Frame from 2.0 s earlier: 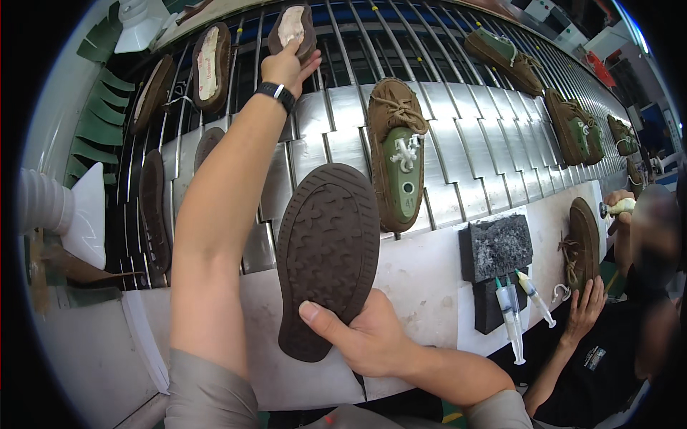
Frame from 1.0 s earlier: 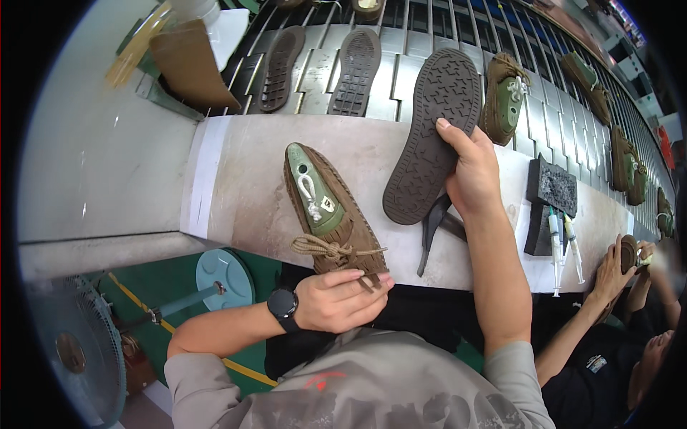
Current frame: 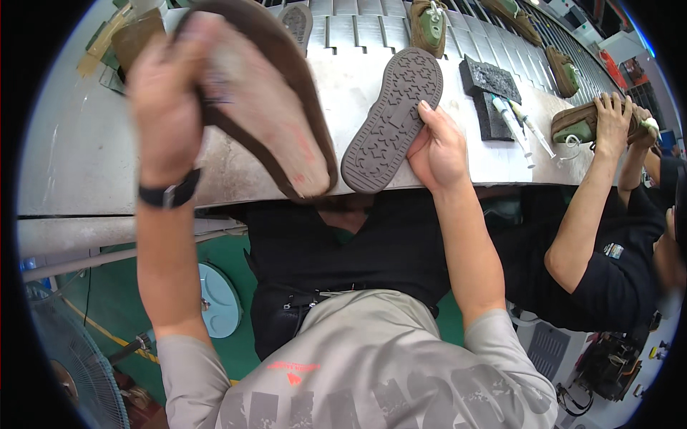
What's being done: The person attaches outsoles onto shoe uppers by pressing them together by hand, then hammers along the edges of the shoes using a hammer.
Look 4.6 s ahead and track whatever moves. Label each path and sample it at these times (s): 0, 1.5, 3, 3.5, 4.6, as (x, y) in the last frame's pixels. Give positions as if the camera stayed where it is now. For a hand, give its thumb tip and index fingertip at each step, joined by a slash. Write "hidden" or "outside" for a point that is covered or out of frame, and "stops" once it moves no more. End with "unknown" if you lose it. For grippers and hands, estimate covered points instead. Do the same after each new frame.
brown moccasin upper on green last: (258, 102) (252, 60) (263, 95) (267, 119) (205, 94)
dark brown rubber outsole: (393, 120) (299, 128) (351, 90) (352, 93) (277, 144)
left hand: (179, 34)/(200, 13) (276, 182)/(312, 33) outside outside (194, 101)/(239, 50)
right hand: (428, 100)/(407, 89) (332, 178)/(312, 159) (369, 97)/(333, 87) (370, 95)/(341, 80) (313, 172)/(305, 135)

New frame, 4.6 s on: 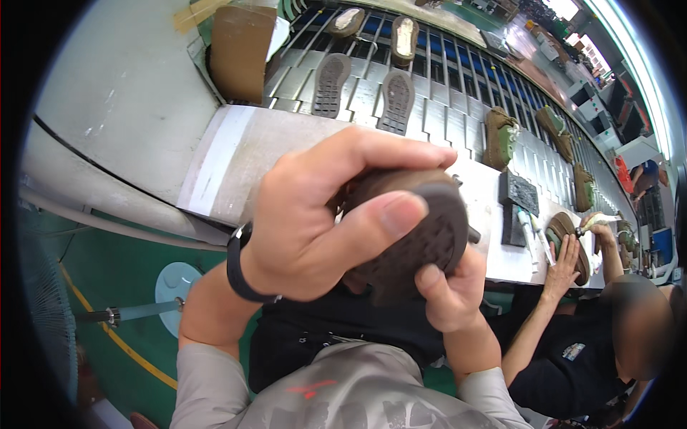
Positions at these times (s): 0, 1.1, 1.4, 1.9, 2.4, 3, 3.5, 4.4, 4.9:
brown moccasin upper on green last: (392, 180) (327, 201) (320, 214) (331, 191) (338, 203) (336, 136) (350, 142) (370, 157) (328, 183)
dark brown rubber outsole: (416, 241) (312, 246) (304, 258) (300, 240) (359, 245) (378, 194) (375, 172) (397, 163) (355, 171)
left hand: (402, 195)/(423, 148) (303, 223)/(278, 172) (312, 254)/(255, 191) (275, 230)/(250, 229) (396, 186)/(392, 143) (368, 156)/(343, 73) (391, 229)/(374, 86) (403, 180)/(389, 103) (317, 57)/(346, 89)
right hand: (421, 264)/(409, 224) (332, 263)/(351, 253) (320, 271)/(339, 263) (327, 243)/(350, 229) (427, 255)/(437, 241) (323, 222)/(398, 188) (352, 201)/(383, 159) (349, 218)/(389, 174) (345, 185)/(351, 115)

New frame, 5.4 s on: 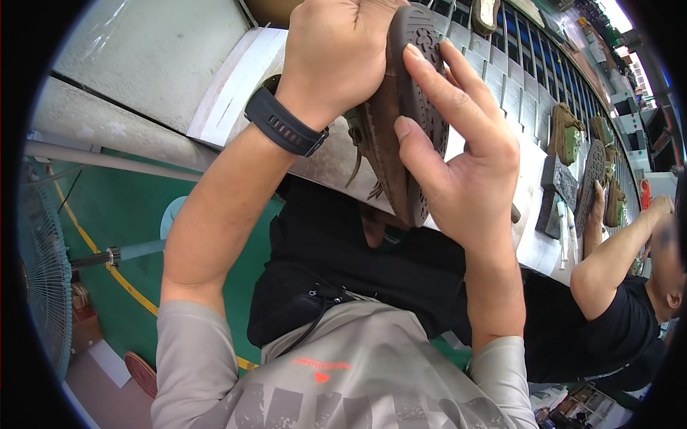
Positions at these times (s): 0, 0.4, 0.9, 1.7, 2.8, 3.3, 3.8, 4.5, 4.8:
brown moccasin upper on green last: (381, 129) (382, 130) (378, 129) (381, 136) (403, 150) (383, 136) (394, 139) (424, 69) (442, 70)
dark brown rubber outsole: (423, 113) (422, 115) (414, 114) (410, 129) (435, 140) (417, 136) (422, 133) (428, 111) (430, 114)
left hand: outside/(413, 20) outside/(404, 22) outside/(380, 26) (413, 32)/(374, 24) (457, 34)/(415, 15) (401, 27)/(372, 35) (422, 24)/(397, 18) (452, 133)/(446, 30) (441, 105)/(447, 38)
right hand: (415, 126)/(414, 55) (402, 145)/(413, 80) (397, 154)/(407, 85) (424, 173)/(439, 108) (421, 147)/(431, 81) (432, 182)/(446, 127) (410, 128)/(441, 78) (419, 132)/(463, 94) (421, 123)/(452, 97)

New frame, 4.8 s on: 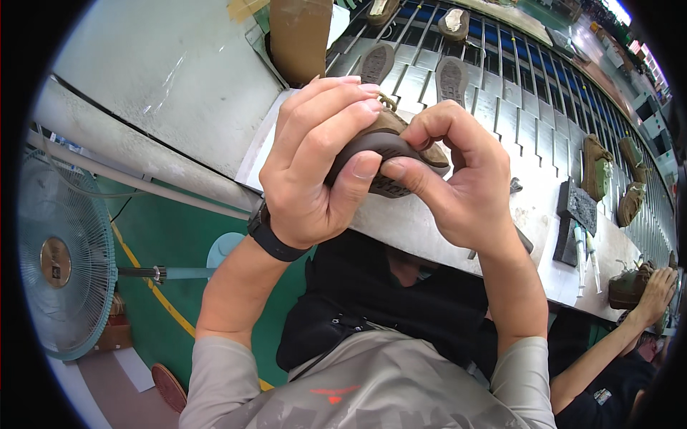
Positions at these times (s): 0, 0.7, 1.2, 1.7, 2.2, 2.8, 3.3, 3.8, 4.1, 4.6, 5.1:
brown moccasin upper on green last: (389, 123) (334, 176) (358, 178) (367, 171) (374, 172) (392, 182) (392, 183) (392, 179) (392, 182) stops
dark brown rubber outsole: (384, 159) (339, 209) (362, 206) (369, 201) (377, 200) (411, 193) stops
left hand: (380, 151)/(375, 102) (309, 216)/(285, 179) (335, 205)/(329, 185) (350, 192)/(349, 177) (364, 192)/(360, 172) (408, 210)/(388, 134) (403, 211)/(387, 138) stops
right hand: (389, 166)/(411, 141) (358, 209)/(365, 163) (380, 206)/(379, 185) (391, 191)/(397, 173) (395, 185)/(395, 165) (437, 103)/(433, 105) (418, 131)/(440, 136) (436, 76)/(420, 99) (394, 94)/(412, 118) (417, 89)/(407, 109) (395, 107)/(411, 111)

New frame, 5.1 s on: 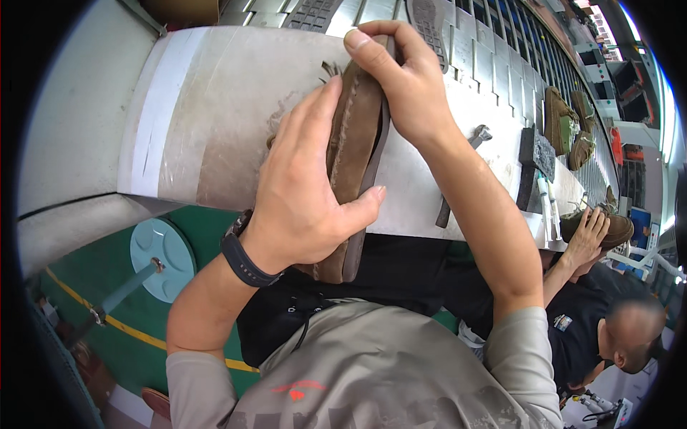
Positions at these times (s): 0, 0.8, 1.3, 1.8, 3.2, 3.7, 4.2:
brown moccasin upper on green last: (356, 145) (347, 156) (343, 155) hidden (361, 150) (373, 156) (375, 274)
dark brown rubber outsole: (375, 156) (367, 176) (375, 165) hidden (393, 150) (402, 152) (403, 267)
cobbler's hammer: (459, 172) (459, 172) (459, 172) (435, 312) (492, 176) (528, 152) (475, 289)
left hand: (363, 182)/(335, 76) (367, 180)/(338, 72) (352, 172)/(308, 104) unknown
right hand: (352, 34)/(364, 37) (359, 66)/(393, 28) (473, 140)/(486, 120) (415, 288)/(429, 261) (441, 152)/(428, 136) (453, 122)/(449, 106) (462, 273)/(444, 246)

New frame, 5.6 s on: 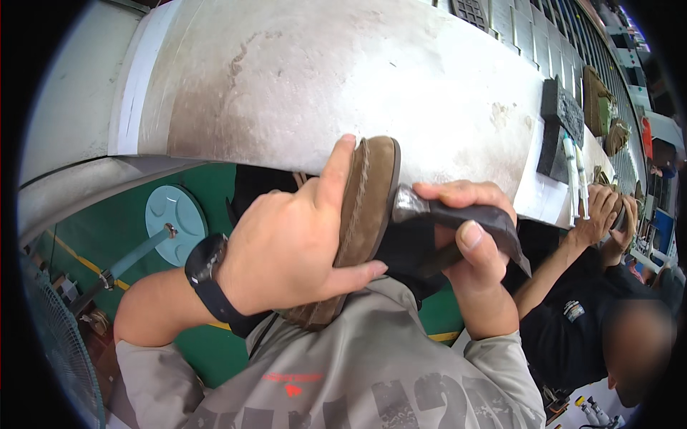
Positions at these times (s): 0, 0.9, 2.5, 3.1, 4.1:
brown moccasin upper on green last: (354, 225) (360, 223) (490, 177) (530, 198) (371, 159)
dark brown rubber outsole: (386, 220) (389, 218) (558, 198) (576, 194) (423, 160)
cobbler's hammer: (467, 222) (498, 172) (626, 257) (651, 351) (485, 281)
right hand: (454, 232)/(450, 189) (463, 189)/(444, 153) (645, 284)/(636, 153) (600, 415)/(649, 297) (478, 275)/(465, 246)

